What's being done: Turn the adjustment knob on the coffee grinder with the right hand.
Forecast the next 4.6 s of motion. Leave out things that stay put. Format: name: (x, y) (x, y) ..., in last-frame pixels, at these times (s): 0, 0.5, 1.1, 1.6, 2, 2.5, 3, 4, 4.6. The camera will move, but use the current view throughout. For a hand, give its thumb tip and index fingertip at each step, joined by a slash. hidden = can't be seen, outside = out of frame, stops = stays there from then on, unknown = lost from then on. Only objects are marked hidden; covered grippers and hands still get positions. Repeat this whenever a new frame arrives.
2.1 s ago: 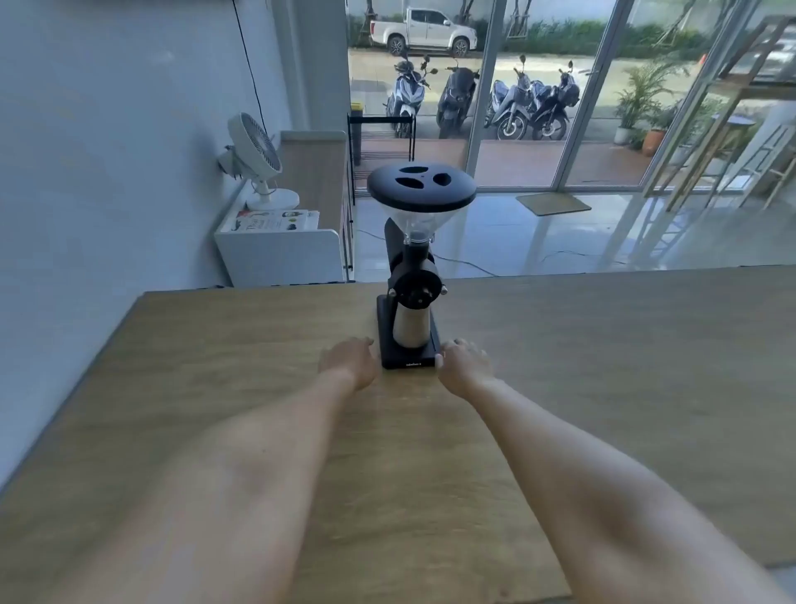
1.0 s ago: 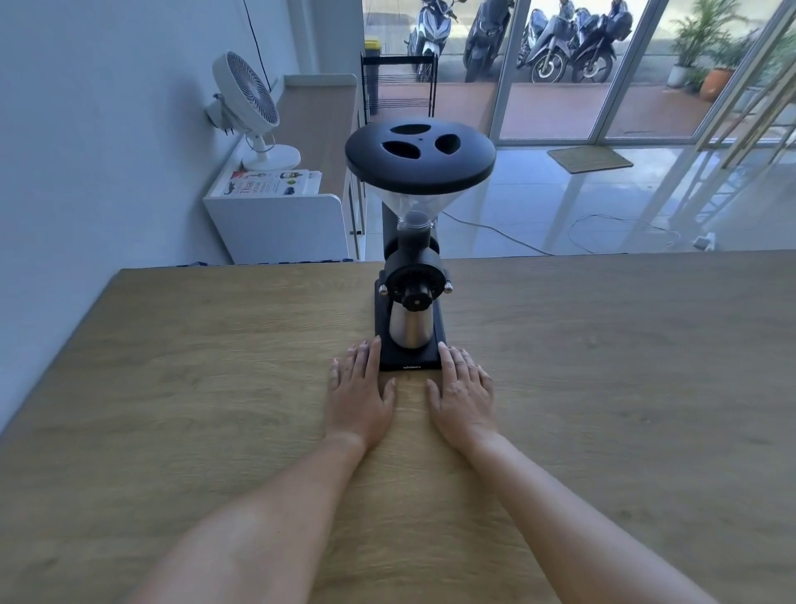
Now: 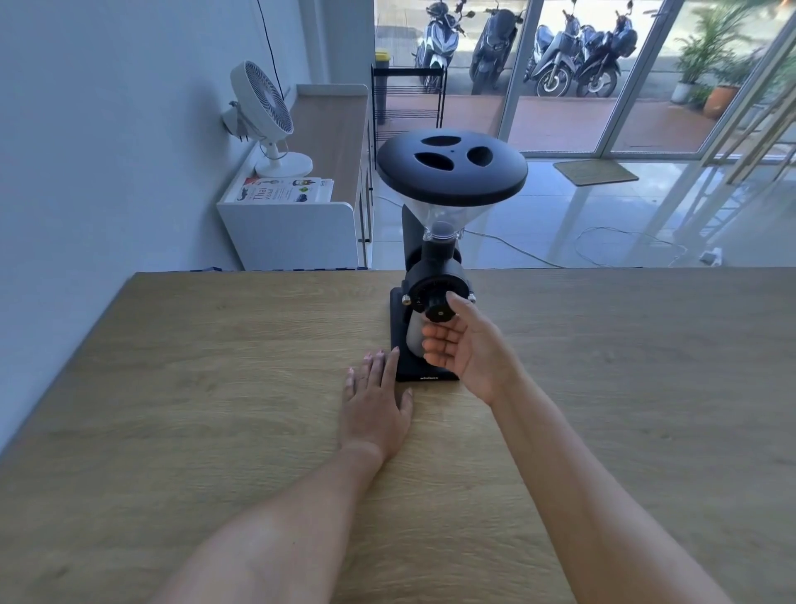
right hand: (447, 297)/(421, 318) (440, 296)/(422, 316) (441, 295)/(415, 316) (438, 294)/(425, 313) (439, 294)/(422, 316) (446, 298)/(415, 312) (446, 297)/(421, 312) (440, 295)/(438, 312) (447, 298)/(414, 316)

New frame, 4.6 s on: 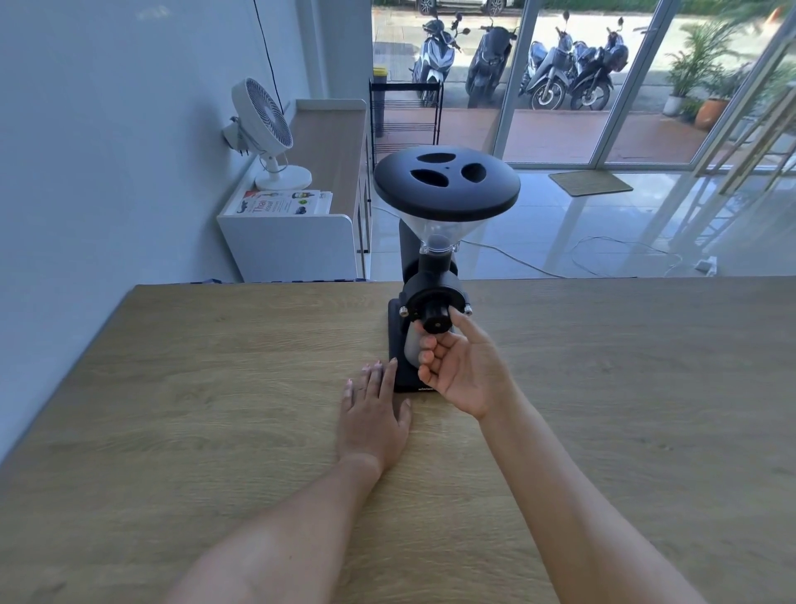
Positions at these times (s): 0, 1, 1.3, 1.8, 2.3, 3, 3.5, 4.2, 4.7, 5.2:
right hand: (443, 310)/(411, 328) (442, 307)/(420, 324) (442, 306)/(424, 323) (437, 306)/(432, 325) (446, 307)/(411, 328) (445, 306)/(415, 324) (443, 306)/(419, 324) (438, 305)/(425, 327) (444, 308)/(415, 328) (442, 306)/(422, 326)

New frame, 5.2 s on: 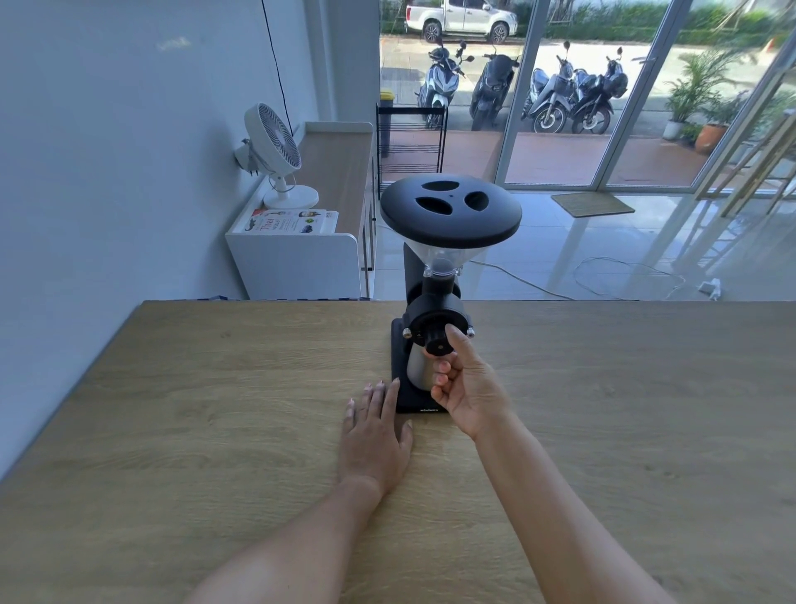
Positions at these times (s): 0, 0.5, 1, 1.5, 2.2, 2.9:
left hand: (408, 417)/(390, 374) (408, 417)/(390, 373) (407, 417)/(389, 374) (408, 417)/(390, 375) (408, 417)/(390, 375) (403, 430)/(383, 394)
right hand: (445, 329)/(425, 347) (442, 328)/(432, 348) (440, 328)/(436, 349) (437, 328)/(442, 349) (439, 327)/(441, 348) (456, 403)/(453, 427)

